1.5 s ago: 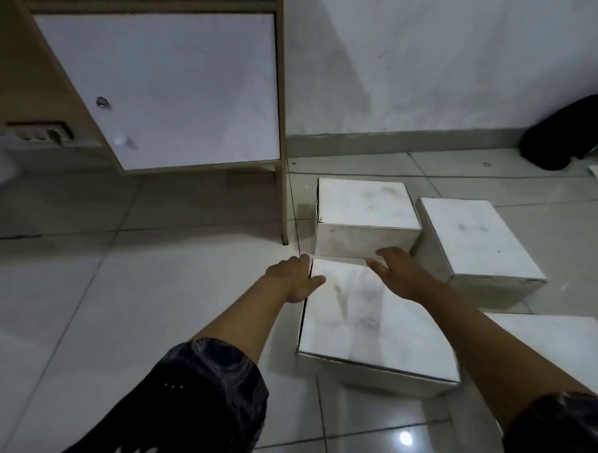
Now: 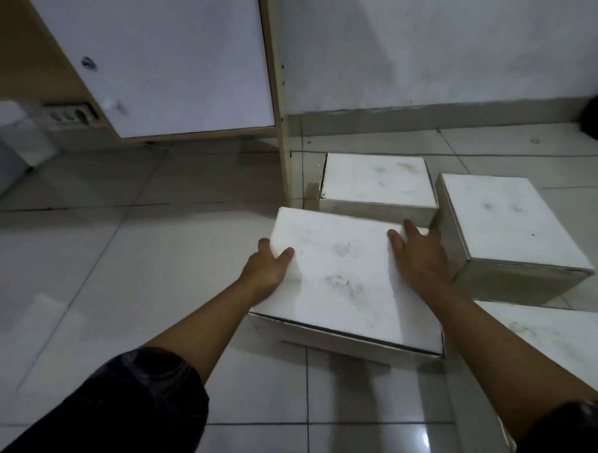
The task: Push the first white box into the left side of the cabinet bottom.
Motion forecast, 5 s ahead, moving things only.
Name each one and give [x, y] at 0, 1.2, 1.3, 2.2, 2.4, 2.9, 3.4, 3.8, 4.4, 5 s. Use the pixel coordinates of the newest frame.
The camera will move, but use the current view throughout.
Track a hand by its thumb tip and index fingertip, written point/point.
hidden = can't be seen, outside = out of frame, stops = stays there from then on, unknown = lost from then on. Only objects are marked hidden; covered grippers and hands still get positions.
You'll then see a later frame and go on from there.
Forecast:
white cardboard box: [348, 285] [159, 228] [150, 228] [144, 237] [133, 235] [136, 227] [154, 211] [148, 208] [168, 193] [203, 185]
left hand: [289, 246]/[271, 243] [124, 195]/[124, 197] [116, 197]/[116, 199] [111, 204]/[113, 208] [110, 205]/[113, 207] [101, 209]/[102, 194] [116, 220]/[116, 204] [113, 225]/[114, 205] [130, 229]/[137, 200] [171, 222]/[176, 197]
right hand: [393, 231]/[407, 221] [203, 192]/[228, 182] [188, 194]/[217, 183] [151, 225]/[191, 209] [99, 251]/[157, 215] [142, 259]/[149, 243] [192, 215]/[194, 205] [115, 225]/[154, 219] [162, 249]/[163, 223] [212, 230]/[201, 199]

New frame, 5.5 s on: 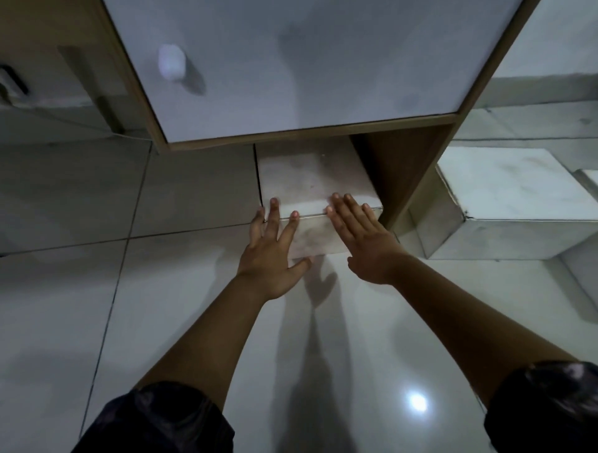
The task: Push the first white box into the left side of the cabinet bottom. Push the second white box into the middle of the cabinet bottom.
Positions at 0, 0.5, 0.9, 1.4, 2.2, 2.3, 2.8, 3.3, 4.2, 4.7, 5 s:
white cardboard box: [316, 192] [331, 187] stops
white cardboard box: [505, 201] [505, 201] [505, 201] [505, 201] [490, 201] [488, 200] [490, 211] [497, 240] [396, 290] [257, 303] [197, 319]
left hand: [314, 255]/[294, 208] [335, 239]/[316, 198] [330, 230]/[315, 200] [405, 237]/[390, 220] [485, 196]/[452, 198] [484, 199]/[448, 198] [476, 224]/[457, 209] [490, 258]/[467, 236] [341, 356]/[327, 323] [106, 397]/[108, 356] [35, 406]/[41, 365]
right hand: [354, 254]/[334, 204] [371, 243]/[351, 192] [369, 247]/[355, 194] [459, 227]/[453, 221] [561, 207]/[579, 206] [560, 206]/[578, 203] [582, 211]/[582, 204] outside [521, 294]/[542, 282] [324, 301]/[372, 285] [235, 327]/[291, 304]

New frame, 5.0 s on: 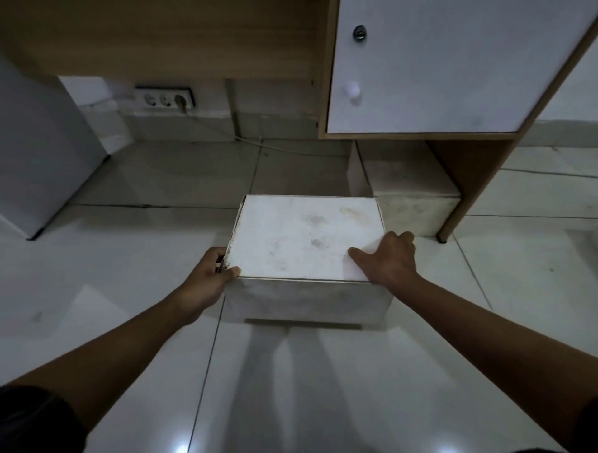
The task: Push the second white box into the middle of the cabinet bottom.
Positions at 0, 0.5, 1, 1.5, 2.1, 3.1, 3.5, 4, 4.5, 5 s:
white cardboard box: [306, 256] [278, 248] [276, 241] [273, 224] [275, 214] [298, 206] [315, 188] [323, 181] [323, 179] [321, 188]
left hand: [238, 265]/[235, 249] [214, 266]/[212, 250] [209, 250]/[206, 234] [238, 258]/[222, 237] [226, 242]/[219, 220] [269, 264]/[259, 225] [297, 236]/[289, 207] [309, 219]/[301, 195] [312, 212]/[303, 193] [337, 229]/[325, 209]
right hand: [349, 247]/[382, 245] [309, 260]/[337, 239] [315, 268]/[322, 241] [315, 233]/[315, 229] [258, 273]/[249, 240] [302, 273]/[309, 231] [327, 255]/[334, 204] [341, 245]/[343, 192] [341, 238]/[344, 189] [367, 245]/[375, 218]

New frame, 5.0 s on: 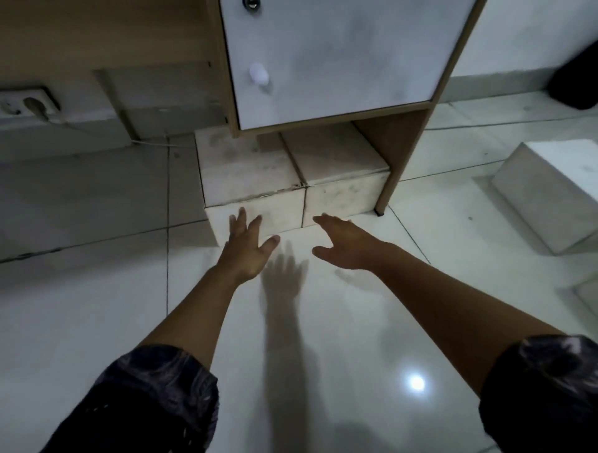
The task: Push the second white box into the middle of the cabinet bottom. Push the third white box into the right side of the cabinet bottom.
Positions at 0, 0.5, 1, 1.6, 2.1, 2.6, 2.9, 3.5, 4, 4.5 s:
white cardboard box: [587, 291] [587, 291] [587, 291] outside outside outside outside [514, 303] [325, 315] [217, 340]
left hand: [278, 236]/[260, 215] [400, 247]/[376, 228] outside/[590, 268] outside outside outside outside [437, 303]/[404, 299] [226, 315]/[218, 305] [125, 351]/[123, 334]
right hand: [314, 248]/[316, 214] [446, 261]/[433, 230] outside outside outside outside outside [544, 254]/[562, 238] [350, 278]/[389, 249] [240, 314]/[279, 276]

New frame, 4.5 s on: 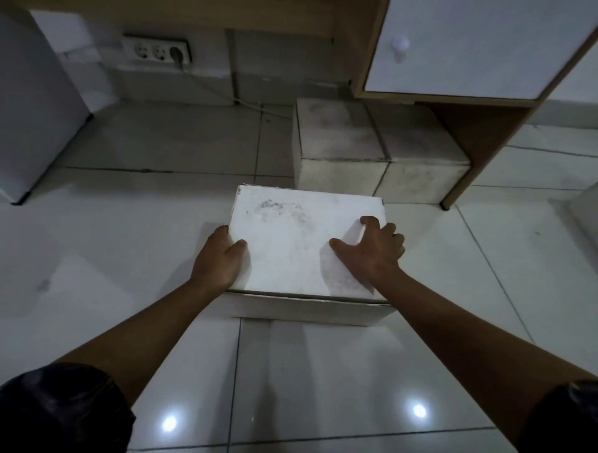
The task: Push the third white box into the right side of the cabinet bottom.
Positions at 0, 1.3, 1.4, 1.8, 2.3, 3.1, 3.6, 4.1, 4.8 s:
white cardboard box: [306, 254] [273, 238] [271, 232] [266, 223] [250, 196] [251, 163] [253, 149] stops
left hand: [240, 240]/[235, 232] [257, 255]/[258, 221] [248, 242]/[246, 216] [215, 217]/[207, 195] [254, 238]/[251, 220] [249, 206]/[241, 169] [255, 191]/[243, 151] [257, 175]/[246, 145] [278, 198]/[265, 174]
right hand: [332, 237]/[364, 219] [324, 219]/[342, 193] [326, 221]/[342, 199] [305, 250]/[331, 203] [258, 235]/[306, 225] [297, 224]/[288, 176] [296, 214]/[287, 160] [299, 205]/[286, 152] [308, 218]/[308, 183]

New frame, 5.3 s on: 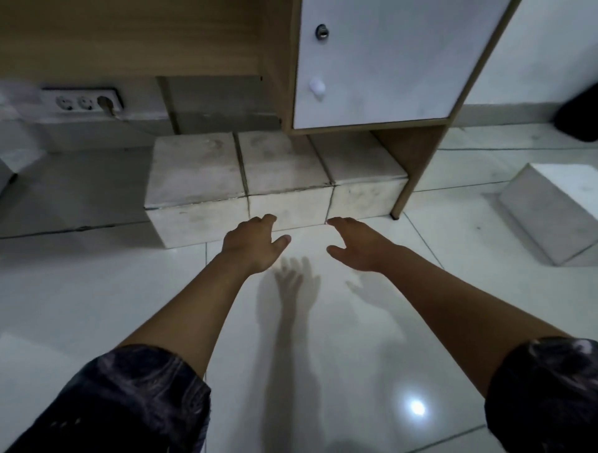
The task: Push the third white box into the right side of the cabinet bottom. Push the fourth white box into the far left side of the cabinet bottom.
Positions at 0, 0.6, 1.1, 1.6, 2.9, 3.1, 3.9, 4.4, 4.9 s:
white cardboard box: [556, 210] [556, 210] [556, 210] [556, 210] [506, 224] [501, 227] [472, 230] [397, 230] [317, 246]
left hand: [288, 232]/[273, 213] [430, 196]/[405, 181] [543, 193]/[511, 181] outside/[572, 206] [563, 216]/[515, 212] [560, 215]/[511, 218] [510, 216]/[475, 221] [423, 212]/[379, 220] [291, 220]/[257, 229]
right hand: [327, 247]/[330, 219] [450, 206]/[443, 184] [547, 194]/[536, 176] outside [596, 195]/outside [571, 187]/[580, 177] [548, 180]/[559, 179] [481, 187]/[494, 182] [363, 215]/[396, 201]

